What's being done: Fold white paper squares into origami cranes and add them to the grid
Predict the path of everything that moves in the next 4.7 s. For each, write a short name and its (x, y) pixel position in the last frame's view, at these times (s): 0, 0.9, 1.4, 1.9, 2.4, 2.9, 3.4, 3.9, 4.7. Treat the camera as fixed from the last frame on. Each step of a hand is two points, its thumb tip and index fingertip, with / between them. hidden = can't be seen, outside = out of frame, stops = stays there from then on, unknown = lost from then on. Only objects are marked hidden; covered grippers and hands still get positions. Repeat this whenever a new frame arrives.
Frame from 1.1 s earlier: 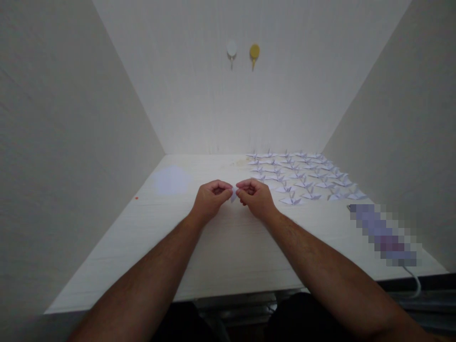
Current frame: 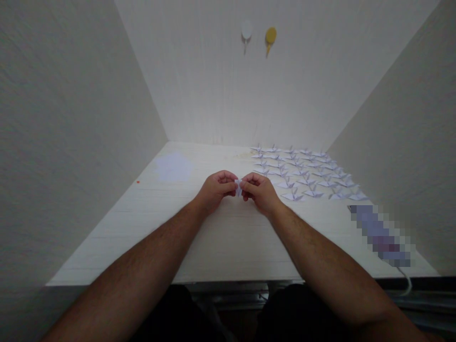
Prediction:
right hand: (239, 184)/(243, 185) (240, 182)/(246, 181) (240, 182)/(247, 179) (236, 186)/(239, 187) (240, 187)/(241, 192) (238, 184)/(240, 191) (238, 184)/(241, 189) (240, 182)/(244, 176) (242, 180)/(244, 176)

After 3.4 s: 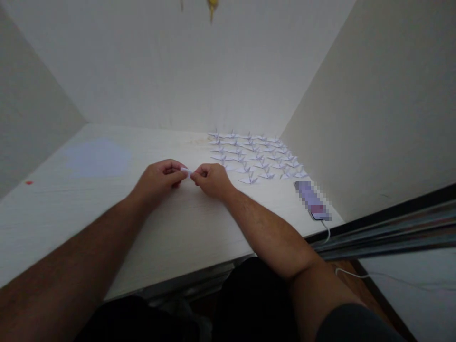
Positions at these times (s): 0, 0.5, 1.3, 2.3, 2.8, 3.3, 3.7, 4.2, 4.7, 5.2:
right hand: (191, 175)/(195, 180) (192, 173)/(196, 165) (194, 170)/(196, 165) (196, 174)/(195, 174) stops

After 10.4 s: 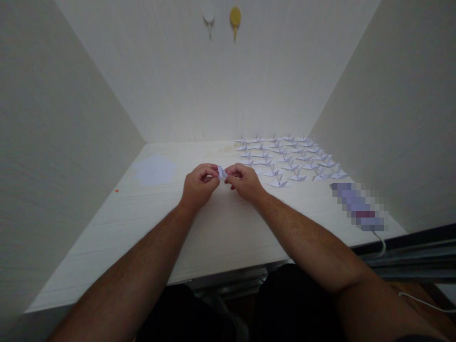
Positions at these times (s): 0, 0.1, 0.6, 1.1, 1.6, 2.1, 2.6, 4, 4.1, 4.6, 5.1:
white origami crane: (222, 174) (220, 173) (219, 173) (222, 175) (222, 176) (223, 176) (224, 179) (219, 182) (219, 183) (223, 178) (223, 177)
left hand: (219, 178)/(218, 179) (217, 178)/(215, 178) (212, 175)/(209, 173) (218, 176)/(213, 172) (219, 176)/(218, 172) (224, 177)/(221, 177) (224, 179)/(223, 179) (220, 179)/(216, 183) (221, 179)/(219, 179) (223, 177)/(220, 176) (223, 176)/(220, 174)

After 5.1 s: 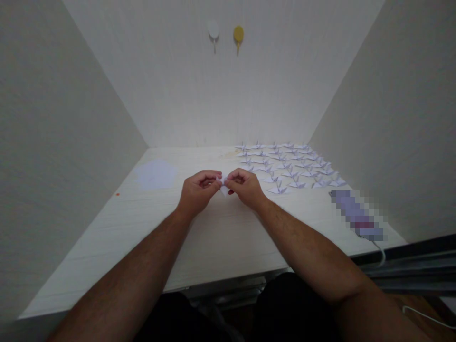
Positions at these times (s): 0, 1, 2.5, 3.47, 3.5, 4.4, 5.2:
left hand: (224, 183)/(221, 180) (222, 176)/(221, 174) (216, 184)/(214, 188) (222, 184)/(218, 185) (222, 184)/(218, 185) (220, 182)/(213, 185) (216, 183)/(212, 188)

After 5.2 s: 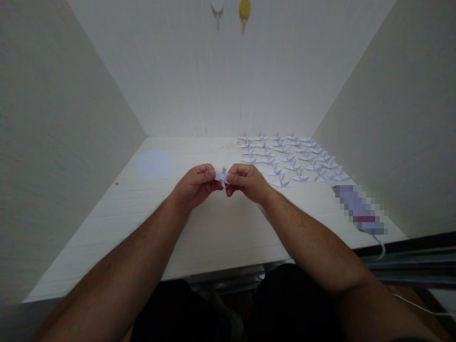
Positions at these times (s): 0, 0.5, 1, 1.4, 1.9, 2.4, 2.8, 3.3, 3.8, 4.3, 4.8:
left hand: (218, 174)/(214, 179) (217, 177)/(214, 182) (216, 175)/(214, 181) (218, 172)/(217, 178) (218, 168)/(220, 169) (221, 172)/(217, 166) (228, 175)/(224, 168) (228, 177)/(225, 173) (229, 178)/(226, 173) (225, 173)/(216, 169) (228, 175)/(220, 171)
right hand: (226, 178)/(230, 181) (229, 180)/(230, 183) (235, 179)/(236, 184) (235, 180)/(236, 184) (226, 175)/(229, 177) (221, 176)/(228, 170) (229, 174)/(227, 171) (227, 176)/(225, 173) (229, 175)/(226, 174) (224, 176)/(228, 177) (227, 173)/(231, 176)

